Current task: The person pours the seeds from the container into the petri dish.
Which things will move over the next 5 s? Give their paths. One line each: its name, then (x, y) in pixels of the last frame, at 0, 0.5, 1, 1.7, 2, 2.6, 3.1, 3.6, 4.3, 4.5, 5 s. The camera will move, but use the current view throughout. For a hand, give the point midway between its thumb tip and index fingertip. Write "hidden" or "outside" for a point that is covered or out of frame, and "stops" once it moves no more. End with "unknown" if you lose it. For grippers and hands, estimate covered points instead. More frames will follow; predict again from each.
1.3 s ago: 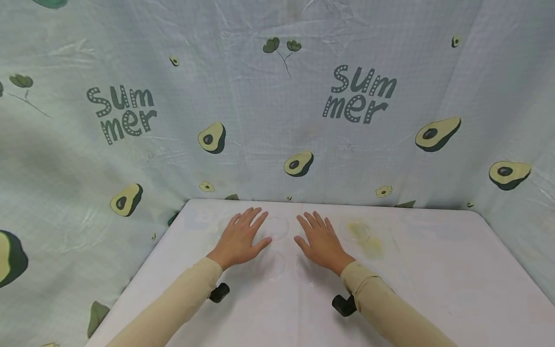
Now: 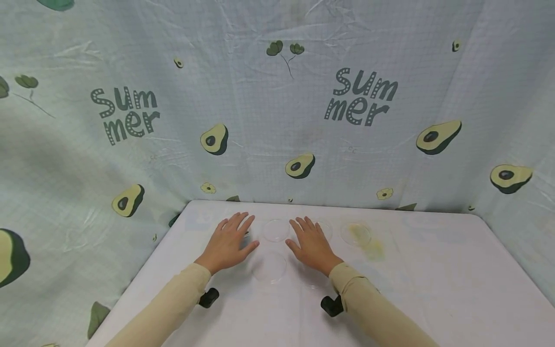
left hand: (253, 230) (248, 229) (239, 228) stops

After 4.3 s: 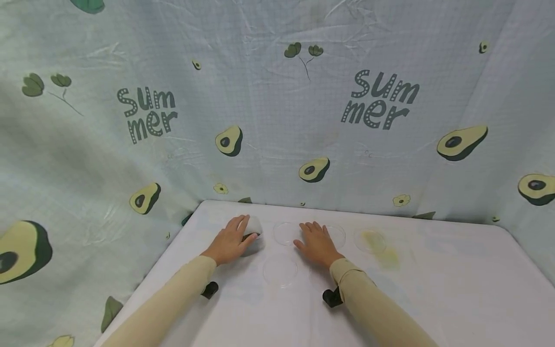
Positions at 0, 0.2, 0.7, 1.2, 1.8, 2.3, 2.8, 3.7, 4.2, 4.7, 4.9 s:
small translucent white plastic seed container: (250, 233) (250, 233) (250, 233) (250, 233) (250, 233) (250, 233) (250, 233) (250, 231) (253, 228) (255, 225) (255, 223)

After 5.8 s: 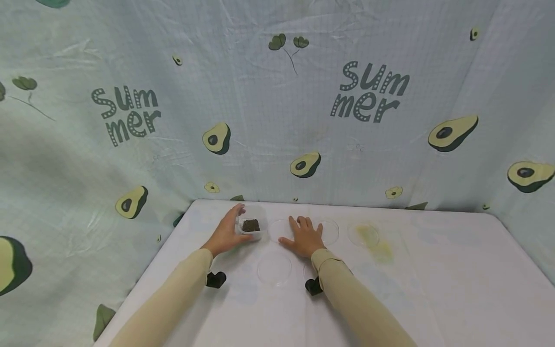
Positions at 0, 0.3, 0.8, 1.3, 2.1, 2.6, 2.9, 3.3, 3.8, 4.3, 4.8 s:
small translucent white plastic seed container: (249, 222) (250, 220) (250, 219) (253, 217) (257, 216) (259, 217) (261, 217) (264, 216) (267, 217) (270, 217) (272, 216)
left hand: (245, 221) (246, 220) (248, 218) (249, 215) (252, 214) (255, 215) (257, 215) (259, 215) (262, 214) (266, 215) (267, 214)

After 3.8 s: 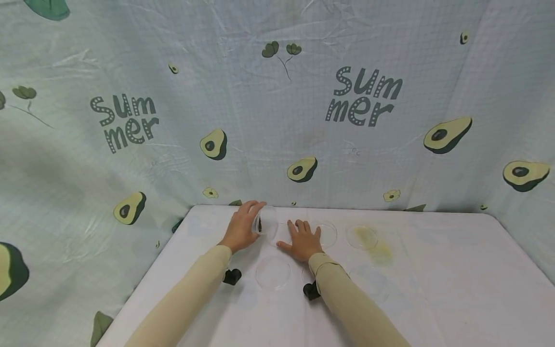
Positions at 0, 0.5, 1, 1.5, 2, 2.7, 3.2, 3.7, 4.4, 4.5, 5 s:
left hand: (259, 219) (263, 219) (264, 218) (267, 218) stops

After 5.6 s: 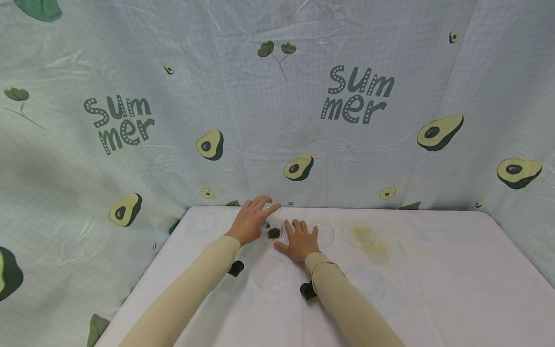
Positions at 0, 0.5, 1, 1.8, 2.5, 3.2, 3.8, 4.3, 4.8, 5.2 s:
small translucent white plastic seed container: (270, 219) (270, 218) (269, 217) (262, 215) (256, 215) (249, 219) (241, 227) (240, 231) stops
left hand: (267, 214) (267, 215) (266, 214) (255, 211) (249, 213) (243, 216) (235, 221) (231, 224) stops

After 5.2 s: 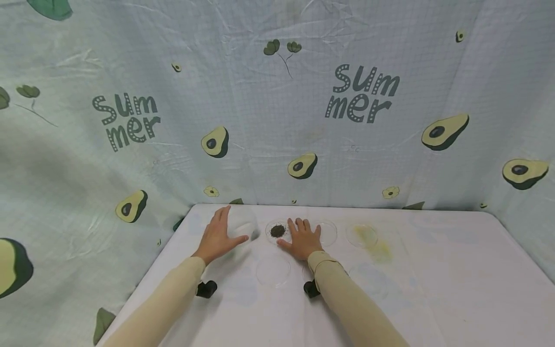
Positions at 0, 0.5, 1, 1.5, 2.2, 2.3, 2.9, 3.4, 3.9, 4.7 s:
clear round petri dish lid: (271, 271) (271, 271) (271, 271) (271, 271) (271, 271) (271, 271) (273, 271) (271, 265) (269, 250) (275, 240)
left hand: (235, 221) (239, 226) (247, 230) (256, 242) (270, 266) (272, 267) (275, 272) (273, 264) (273, 248) (277, 239)
right hand: (280, 230) (279, 229) (280, 230) (279, 230) (280, 231) (280, 231) (279, 231) (279, 231) (281, 228) (298, 222)

